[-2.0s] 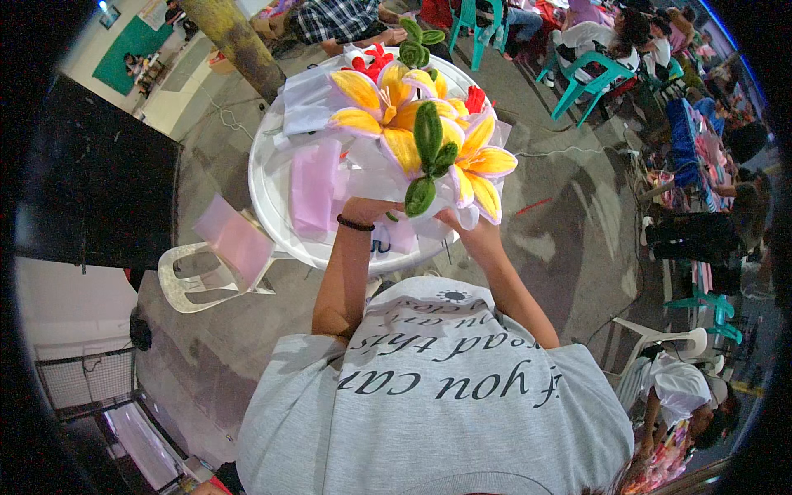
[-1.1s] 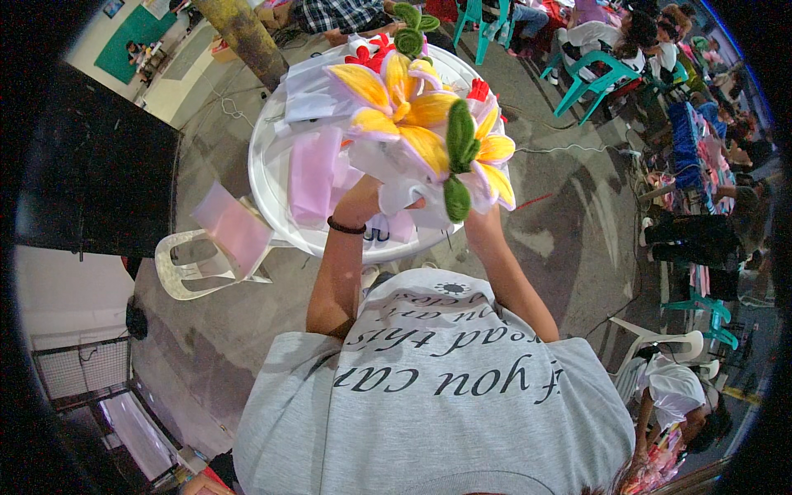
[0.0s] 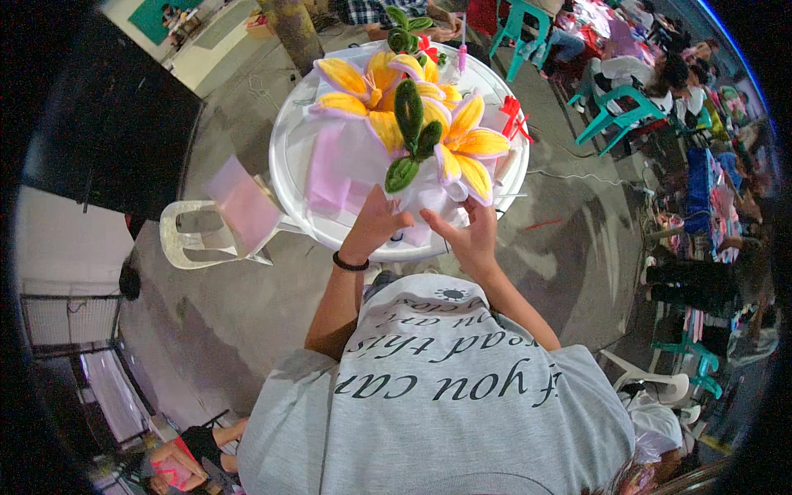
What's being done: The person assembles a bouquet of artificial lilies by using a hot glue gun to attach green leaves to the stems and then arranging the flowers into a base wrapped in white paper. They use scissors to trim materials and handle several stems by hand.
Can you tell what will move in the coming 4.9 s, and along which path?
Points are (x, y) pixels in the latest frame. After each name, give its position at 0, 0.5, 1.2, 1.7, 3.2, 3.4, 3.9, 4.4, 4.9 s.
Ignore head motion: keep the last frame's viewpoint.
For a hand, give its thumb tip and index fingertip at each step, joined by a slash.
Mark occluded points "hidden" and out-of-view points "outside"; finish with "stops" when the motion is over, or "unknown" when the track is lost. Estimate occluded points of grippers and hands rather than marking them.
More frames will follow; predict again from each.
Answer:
yellow lily bouquet in white paper: (408, 130) (340, 142) (350, 145) (350, 164) (444, 194) (448, 188) stops
pink hot glue gun: hidden (471, 200) (471, 200) (471, 200) (534, 209) (535, 205) (532, 206) stops
left hand: (421, 218)/(410, 170) (362, 202)/(353, 182) (340, 208)/(341, 179) (344, 217)/(342, 197) (438, 223)/(422, 202) (445, 211)/(418, 187) (433, 212)/(405, 192) (431, 214)/(405, 188) (430, 212)/(406, 186)
right hand: (422, 216)/(452, 178) (365, 218)/(390, 172) (359, 226)/(380, 189) (488, 248)/(499, 236) (527, 227)/(521, 210) (528, 223)/(524, 209) stops

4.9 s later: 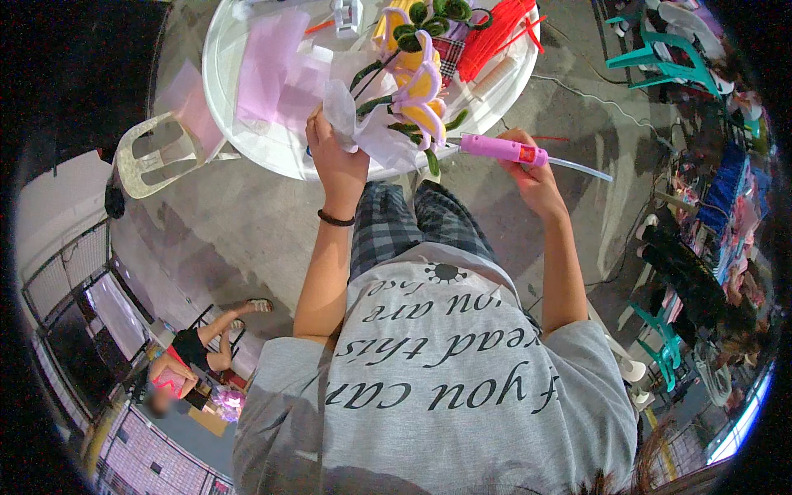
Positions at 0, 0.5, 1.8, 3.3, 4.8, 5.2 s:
yellow lily bouquet in white paper: (389, 95) (386, 96) (381, 97) (208, 186) (179, 109) (206, 95)
pink hot glue gun: (502, 150) (503, 149) (503, 151) (441, 121) (358, 122) (358, 122)
green pipe-cleaner leaf: hidden hidden hidden (353, 110) (372, 114) (378, 93)
left hand: (365, 134)/(328, 102) (363, 134)/(325, 105) (359, 137)/(322, 105) (237, 215)/(233, 191) (174, 150)/(184, 129) (189, 142)/(207, 108)
right hand: (497, 159)/(497, 150) (498, 157)/(497, 149) (503, 159)/(500, 150) (444, 132)/(438, 115) (365, 123)/(375, 120) (367, 107)/(374, 101)

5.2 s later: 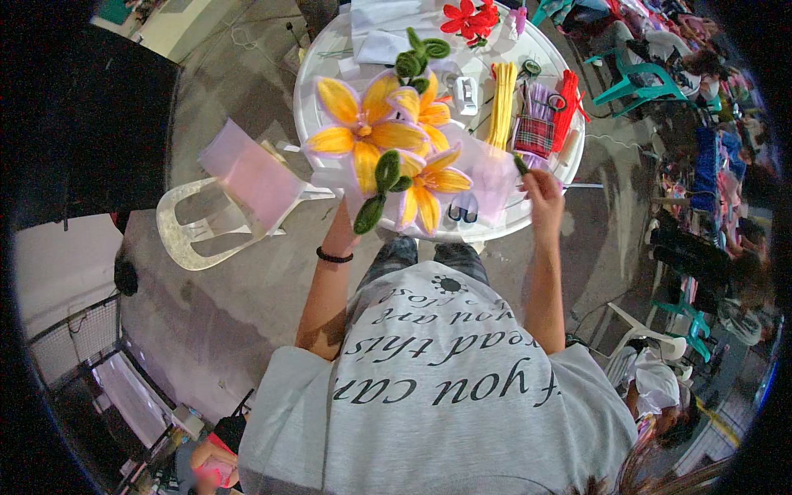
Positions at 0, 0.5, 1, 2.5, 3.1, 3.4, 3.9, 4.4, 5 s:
yellow lily bouquet in white paper: (386, 146) (434, 141) (460, 169) (476, 193) (473, 194) stops
green pipe-cleaner leaf: (521, 166) (529, 149) (465, 86) (468, 153) (454, 155) (450, 159) (456, 161) (447, 162) (415, 155)
left hand: (370, 194)/(371, 161) (423, 215)/(431, 181) (426, 243)/(437, 212) (429, 243)/(447, 200) (426, 245)/(445, 205) (426, 246)/(445, 206) stops
right hand: (528, 178)/(528, 173) (562, 161)/(562, 138) (504, 94)/(479, 75) (458, 184)/(440, 174) (440, 190)/(424, 178) (436, 193)/(420, 182) (444, 195)/(428, 186) (434, 197)/(421, 184) (401, 201)/(395, 178)

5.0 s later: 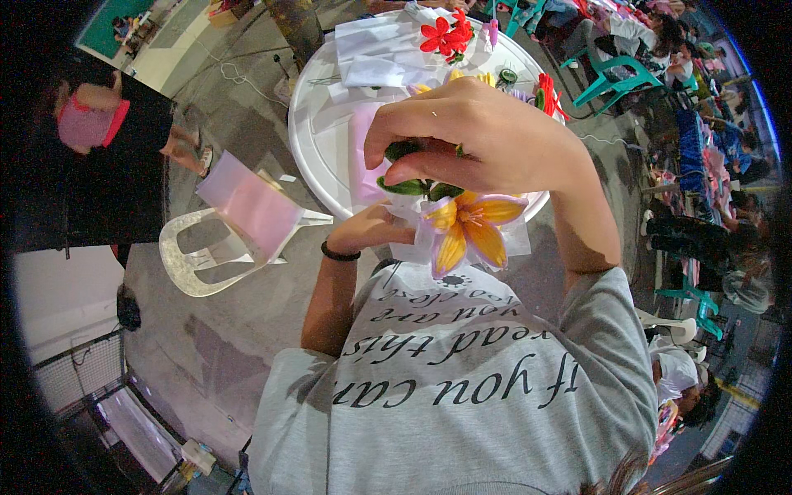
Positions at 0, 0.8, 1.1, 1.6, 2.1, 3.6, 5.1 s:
yellow lily bouquet in white paper: (458, 192) (459, 188) (454, 180) (455, 177) (458, 180) (458, 177) (398, 95)
green pipe-cleaner leaf: (403, 151) (412, 139) (407, 122) (411, 126) (399, 123) (397, 118) (480, 125)
left hand: (420, 242)/(432, 211) (418, 238)/(431, 206) (411, 234)/(425, 199) (417, 240)/(435, 197) (416, 240)/(433, 202) (411, 240)/(434, 198) (424, 172)/(398, 133)
right hand: (395, 177)/(387, 160) (403, 171)/(399, 148) (408, 147)/(384, 125) (431, 146)/(379, 125) (417, 146)/(367, 117) (414, 140)/(364, 86) (459, 144)/(476, 120)

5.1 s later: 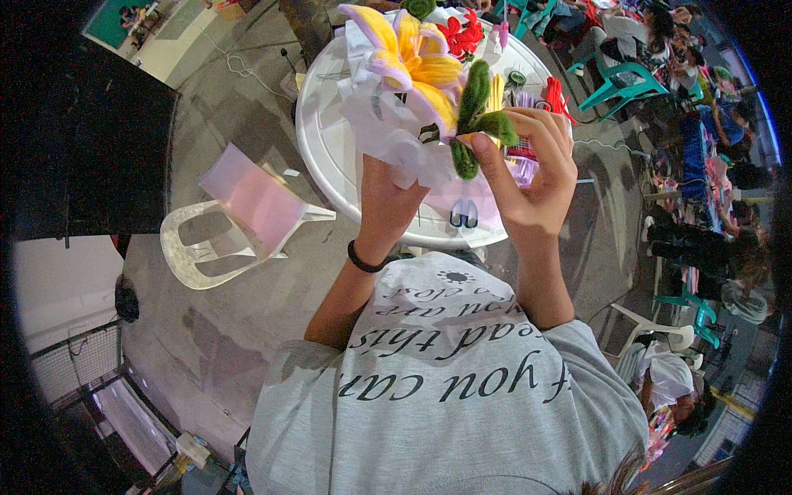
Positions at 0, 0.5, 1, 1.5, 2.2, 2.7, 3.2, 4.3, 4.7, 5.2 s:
yellow lily bouquet in white paper: (411, 93) (417, 102) (411, 105) (411, 103) (413, 109) (412, 106) (419, 114) (426, 119) (468, 129) (578, 161)
green pipe-cleaner leaf: (496, 126) (518, 140) (504, 154) (500, 155) (505, 160) (502, 165) (493, 167) (501, 167) (543, 180) (641, 216)
left hand: (434, 171)/(410, 130) (434, 178)/(404, 140) (427, 182)/(399, 146) (425, 180)/(393, 145) (426, 183)/(395, 148) (430, 182)/(395, 148) (430, 187)/(400, 146) (443, 185)/(412, 144) (478, 194)/(459, 157) (577, 216)/(571, 188)
right hand: (474, 144)/(492, 122) (493, 151)/(508, 136) (485, 162)/(496, 140) (480, 165)/(492, 139) (481, 159)/(500, 144) (493, 166)/(497, 148) (474, 169)/(492, 150) (484, 164)/(503, 151) (529, 174)/(547, 165) (632, 210)/(646, 204)

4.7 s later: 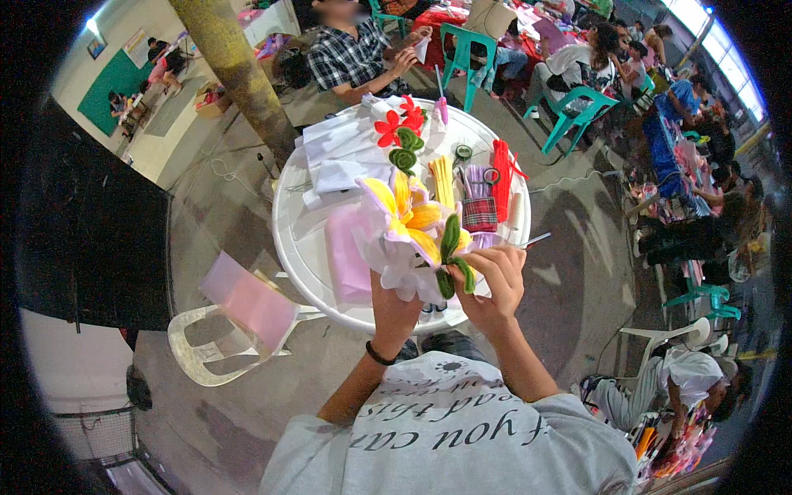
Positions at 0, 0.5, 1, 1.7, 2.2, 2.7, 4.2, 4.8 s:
yellow lily bouquet in white paper: (408, 229) (524, 224) (504, 224) (417, 242) (379, 206) (329, 188) (317, 180) (315, 179)
green pipe-cleaner leaf: (464, 271) (590, 260) (570, 266) (471, 290) (395, 246) (312, 217) (294, 213) (295, 213)
left hand: (428, 287)/(404, 257) (534, 277)/(522, 252) (512, 283)/(501, 256) (430, 302)/(416, 275) (370, 270)/(364, 248) (316, 250)/(305, 215) (302, 238)/(294, 203) (301, 233)/(291, 199)
right hand: (452, 268)/(463, 258) (580, 258)/(592, 248) (559, 263)/(572, 254) (459, 285)/(469, 277) (386, 246)/(394, 234) (308, 227)/(311, 202) (294, 217)/(293, 198) (291, 213)/(291, 196)

